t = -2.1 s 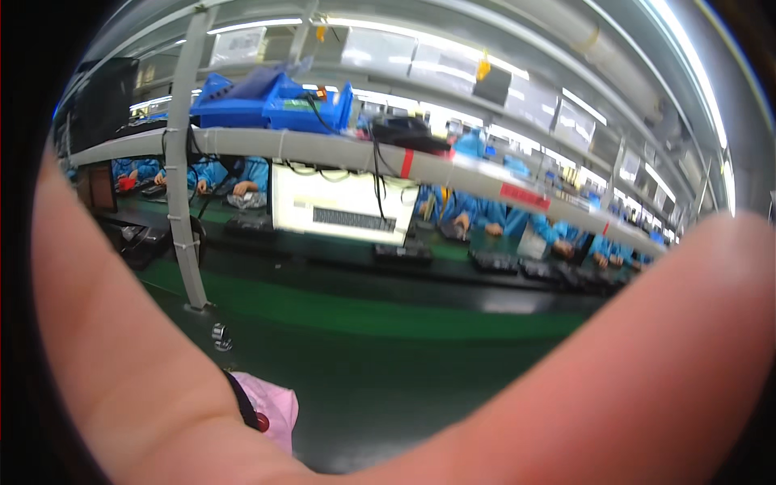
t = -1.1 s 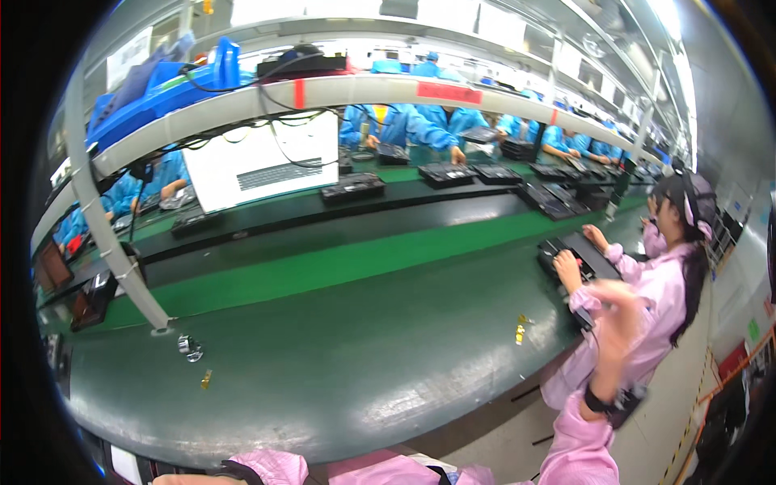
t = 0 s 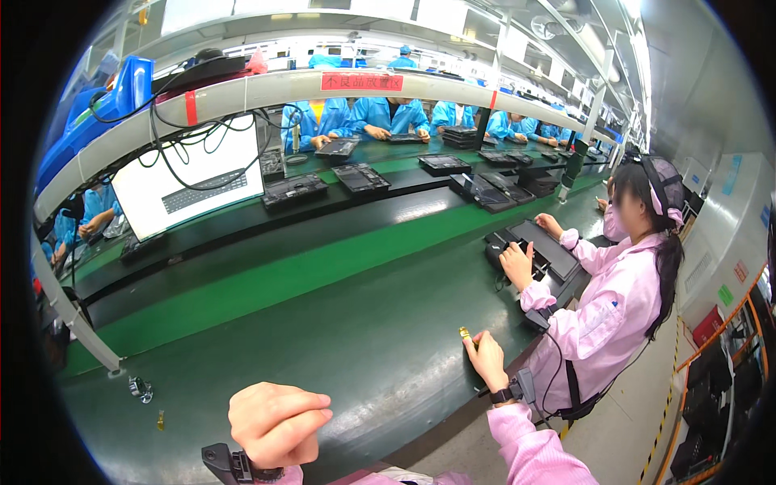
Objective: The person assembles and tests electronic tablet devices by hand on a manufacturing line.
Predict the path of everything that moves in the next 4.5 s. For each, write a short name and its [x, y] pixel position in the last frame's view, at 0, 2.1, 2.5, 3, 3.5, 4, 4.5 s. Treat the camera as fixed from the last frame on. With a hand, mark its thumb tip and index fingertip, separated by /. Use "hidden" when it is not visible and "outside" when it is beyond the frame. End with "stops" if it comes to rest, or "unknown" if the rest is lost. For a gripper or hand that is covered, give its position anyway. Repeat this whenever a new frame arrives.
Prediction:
yellow-taped test plug: [466, 336] [270, 302] [273, 271] [258, 277] [391, 268] [441, 261] [443, 263]
left hand: [308, 412]/[323, 413] [276, 326]/[272, 312] [250, 314]/[242, 303] [268, 293]/[263, 292] [342, 267]/[342, 265] [406, 254]/[394, 244] [438, 242]/[407, 224]
right hand: [463, 341]/[478, 339] [277, 296]/[265, 300] [285, 278]/[266, 267] [268, 297]/[258, 269] [395, 279]/[393, 269] [440, 272]/[437, 268] [442, 275]/[436, 274]

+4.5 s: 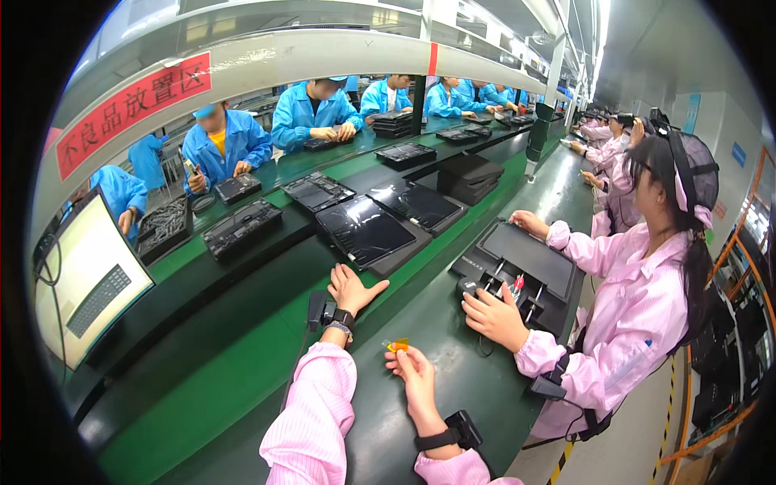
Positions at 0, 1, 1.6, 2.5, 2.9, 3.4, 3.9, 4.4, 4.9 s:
yellow-taped test plug: [396, 347] [386, 350] [401, 344] outside outside outside [389, 403] outside [207, 472]
black tablet with protective film: [364, 229] [364, 231] [294, 282] outside outside outside outside hidden hidden
black tablet with protective film: [415, 204] [413, 205] [359, 253] outside outside outside [310, 438] outside outside
black foam pad: [394, 227] [394, 227] [334, 273] outside outside outside [292, 472] outside outside
left hand: [387, 285]/[342, 266] [376, 256]/[364, 260] [308, 328]/[303, 335] unknown
right hand: [400, 351]/[393, 345] [392, 355]/[383, 350] [404, 347]/[393, 346] outside outside outside [393, 400]/[389, 386] outside outside/[212, 479]

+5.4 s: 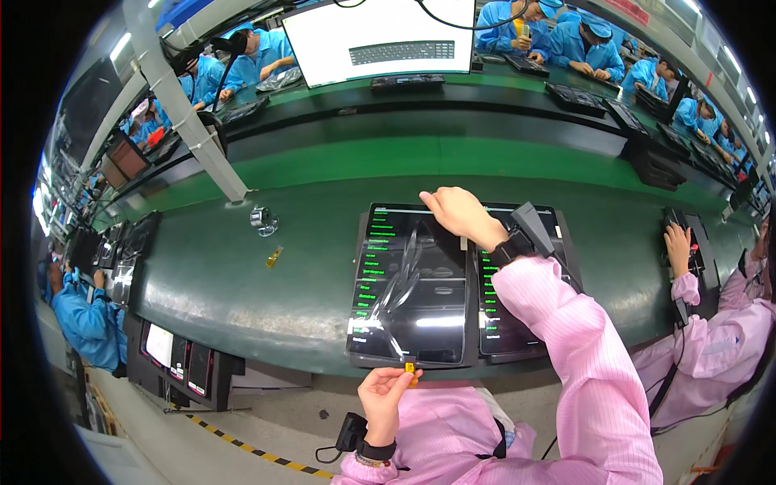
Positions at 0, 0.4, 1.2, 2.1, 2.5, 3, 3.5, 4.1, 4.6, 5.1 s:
yellow-taped test plug: hidden hidden hidden hidden hidden hidden [579, 360] [565, 370] [563, 359] [566, 369]
yellow-taped test plug: [410, 370] [445, 391] [448, 378] hidden hidden [448, 378] stops
left hand: [408, 376]/[403, 371] [442, 397]/[439, 384] [444, 382]/[435, 372] [434, 379]/[443, 364] [434, 375]/[443, 365] [410, 364]/[412, 332] [490, 189]/[486, 188] [518, 210]/[492, 217] [518, 214]/[497, 214] [558, 382]/[565, 353]
right hand: [424, 194]/[442, 211] [433, 201]/[447, 215] [432, 205]/[445, 214] [429, 206]/[445, 217] [427, 207]/[443, 217] [547, 295]/[529, 293] [572, 362]/[562, 361] [560, 372]/[550, 376] [556, 361]/[545, 364] [568, 355]/[563, 357]

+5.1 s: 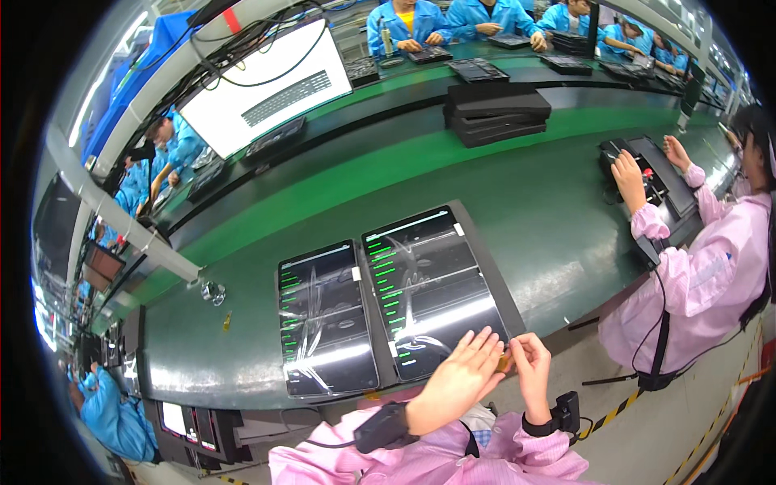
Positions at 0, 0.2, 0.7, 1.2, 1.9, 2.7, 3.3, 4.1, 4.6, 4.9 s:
left hand: [498, 376]/[497, 345] [490, 367]/[499, 344] [500, 363]/[504, 342] [509, 362]/[507, 337] [212, 450]/[169, 457] [281, 379]/[264, 364] [285, 383]/[300, 372] [274, 375]/[275, 354] [279, 366]/[276, 344] [297, 365]/[285, 344]
right hand: [513, 342]/[509, 345] [515, 341]/[513, 346] [524, 339]/[521, 346] [533, 340]/[530, 347] [550, 293]/[542, 299] [500, 264]/[498, 240] [505, 303]/[514, 265] [492, 352]/[514, 274] [493, 365]/[515, 281] [497, 353]/[520, 280]

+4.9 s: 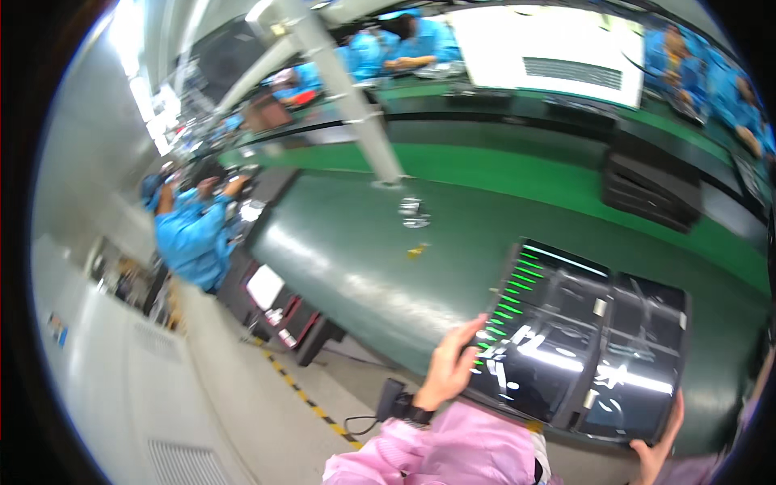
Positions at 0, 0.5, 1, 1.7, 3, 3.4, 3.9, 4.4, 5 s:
right hand: [630, 443]/[678, 393] [636, 432]/[679, 387] [629, 434]/[672, 389] [629, 434]/[671, 387] [630, 282]/[630, 264] [637, 304]/[632, 297] [628, 396]/[630, 381] [646, 411]/[667, 373] [652, 407]/[672, 373]

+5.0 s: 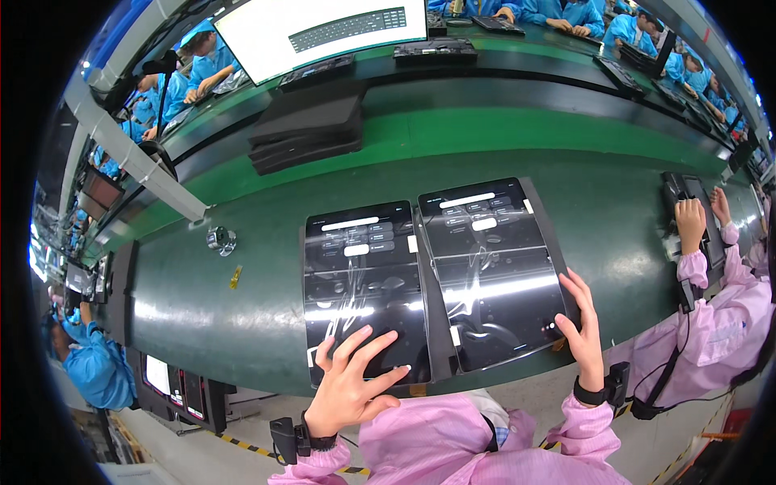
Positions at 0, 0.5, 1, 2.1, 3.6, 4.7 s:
left hand: [404, 402]/[404, 373] [364, 389]/[369, 356] [341, 365]/[353, 342] [320, 225]/[331, 214] [306, 224]/[319, 222] [348, 306]/[352, 295]
right hand: [559, 321]/[564, 279] [518, 287]/[505, 273] [520, 275]/[506, 261] [550, 281]/[536, 267] [557, 286]/[542, 272] [528, 258]/[539, 223]

